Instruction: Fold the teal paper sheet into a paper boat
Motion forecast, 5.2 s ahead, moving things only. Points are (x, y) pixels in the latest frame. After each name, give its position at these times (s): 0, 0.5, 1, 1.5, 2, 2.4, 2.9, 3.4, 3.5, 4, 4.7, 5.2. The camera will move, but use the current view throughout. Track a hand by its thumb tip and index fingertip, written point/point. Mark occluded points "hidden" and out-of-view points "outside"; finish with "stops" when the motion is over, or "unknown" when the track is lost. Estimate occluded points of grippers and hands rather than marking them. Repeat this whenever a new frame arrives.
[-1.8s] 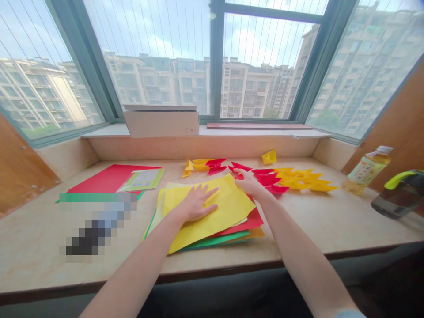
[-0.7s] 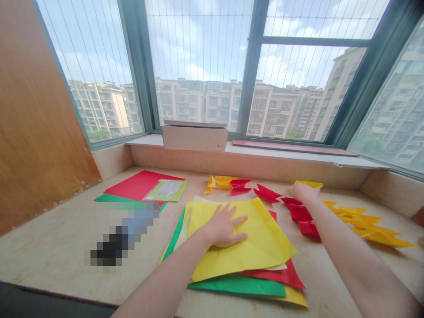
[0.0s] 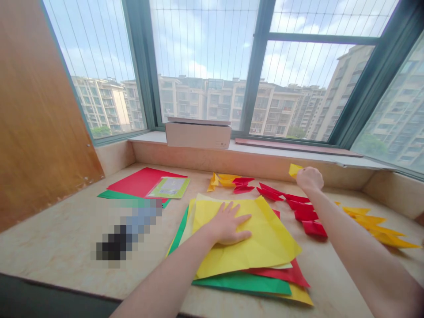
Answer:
yellow origami paper: (298, 171) (237, 188) (243, 185) (241, 190) (243, 188) (240, 191) (240, 197) (240, 195) (239, 195) (232, 195) (234, 198) (237, 200)
left hand: (253, 237)/(252, 217) (248, 223)/(251, 217) (237, 197)/(235, 189) (238, 202)/(235, 187) (238, 202)/(235, 186) (239, 201)/(237, 190) (239, 201)/(239, 196) (239, 198)/(238, 193) (236, 195)/(236, 191) (215, 185)/(235, 191) (216, 186)/(236, 196) (218, 188)/(237, 201)
right hand: (300, 170)/(300, 171) (251, 194)/(250, 196) (252, 202)/(250, 203) (243, 211)/(240, 207) (247, 214)/(238, 204) (250, 211)/(243, 206) (253, 212)/(248, 212) (253, 212)/(247, 212) (253, 210)/(247, 206) (256, 215)/(241, 205) (252, 225)/(239, 220) (241, 223)/(247, 199)

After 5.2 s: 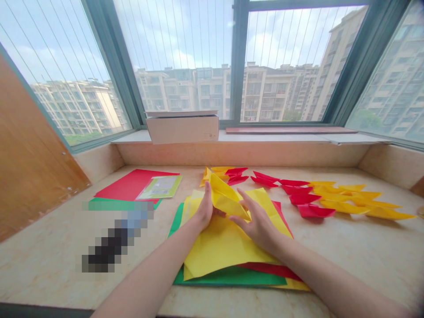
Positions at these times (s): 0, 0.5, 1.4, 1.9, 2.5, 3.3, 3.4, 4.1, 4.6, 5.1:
yellow origami paper: (225, 195) (221, 199) (226, 189) (228, 192) (234, 179) (237, 196) (236, 194) (245, 204) (244, 192) (233, 219)
right hand: (233, 217)/(237, 192) (233, 233)/(214, 227) (239, 208)/(233, 194) (240, 209)/(240, 214) (270, 183)/(261, 182) (255, 187)/(249, 193) (258, 183)/(250, 190) (284, 179)/(269, 182) (276, 175)/(269, 175) (266, 210)/(263, 193)

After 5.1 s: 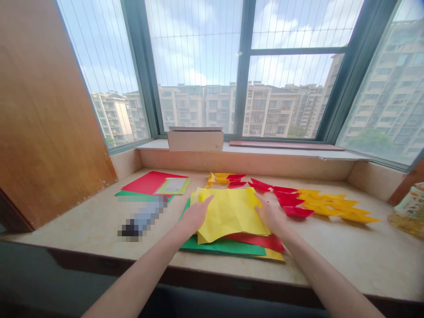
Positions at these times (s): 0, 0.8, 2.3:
left hand: (202, 207)/(209, 197) (224, 212)/(218, 204) (210, 205)/(204, 193)
right hand: (258, 207)/(257, 194) (244, 227)/(242, 208) (267, 197)/(266, 195)

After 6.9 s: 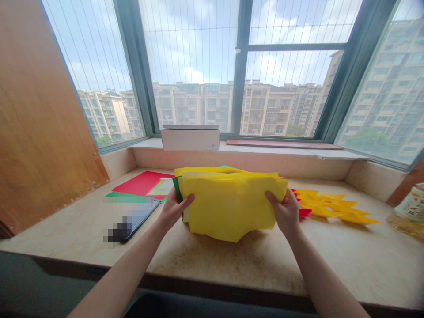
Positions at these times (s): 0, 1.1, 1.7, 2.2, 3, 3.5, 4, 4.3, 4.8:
yellow origami paper: (231, 207) (232, 207) (229, 207) (226, 206) (227, 205) (229, 203) (220, 214) (221, 214) (221, 218)
stack of colored paper sheets: (231, 201) (232, 202) (229, 200) (226, 199) (227, 198) (229, 198) (221, 204) (221, 204) (221, 220)
left hand: (195, 195)/(191, 186) (198, 197)/(190, 182) (198, 201)/(193, 191) (197, 201)/(194, 189) (198, 203)/(198, 191) (199, 197)/(197, 193) (184, 204)/(184, 197) (186, 204)/(187, 196) (198, 202)/(192, 188)
right hand: (267, 192)/(271, 187) (263, 198)/(262, 189) (258, 204)/(271, 184) (256, 202)/(282, 182) (261, 200)/(273, 182) (261, 199)/(267, 189) (265, 207)/(264, 191) (262, 205)/(263, 193) (254, 204)/(254, 196)

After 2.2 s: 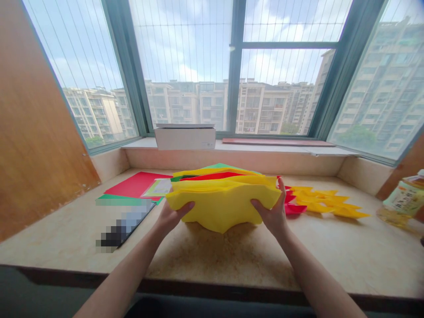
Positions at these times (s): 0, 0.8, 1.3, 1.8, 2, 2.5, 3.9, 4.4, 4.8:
yellow origami paper: (223, 206) (224, 205) (226, 204) (217, 215) (218, 215) (218, 218) stops
stack of colored paper sheets: (223, 199) (224, 198) (226, 198) (218, 205) (218, 205) (219, 221) stops
left hand: (194, 202)/(190, 190) (195, 204)/(195, 192) (195, 198)/(193, 194) (180, 206)/(180, 199) (182, 206)/(183, 197) (195, 203)/(188, 189) (218, 227)/(220, 213) stops
right hand: (253, 201)/(278, 180) (258, 200)/(269, 181) (258, 198)/(263, 188) (262, 206)/(261, 189) (259, 204)/(260, 192) (251, 203)/(251, 195) (227, 240)/(226, 217) (227, 214)/(228, 202) (228, 239)/(222, 220)

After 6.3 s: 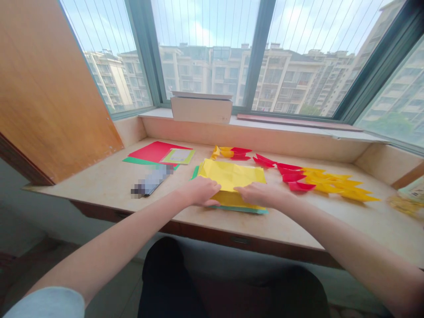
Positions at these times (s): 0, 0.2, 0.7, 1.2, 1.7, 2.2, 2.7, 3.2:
yellow origami paper: (231, 176) (232, 175) (231, 183) (229, 178) (235, 162) hidden hidden hidden
stack of colored paper sheets: (230, 185) (231, 184) (229, 186) (228, 181) (235, 166) (236, 175) (236, 173) (237, 170)
left hand: (216, 204)/(213, 195) (219, 202)/(217, 192) (213, 210)/(213, 201) (221, 208)/(215, 197) (206, 170)/(211, 170) (205, 163)/(203, 155) (209, 166)/(207, 159) (208, 170)/(203, 151)
right hand: (246, 196)/(241, 196) (248, 194)/(242, 196) (254, 219)/(242, 198) (259, 197)/(249, 196) (265, 171)/(262, 168) (277, 163)/(276, 160) (283, 160)/(296, 142) (272, 164)/(269, 159)

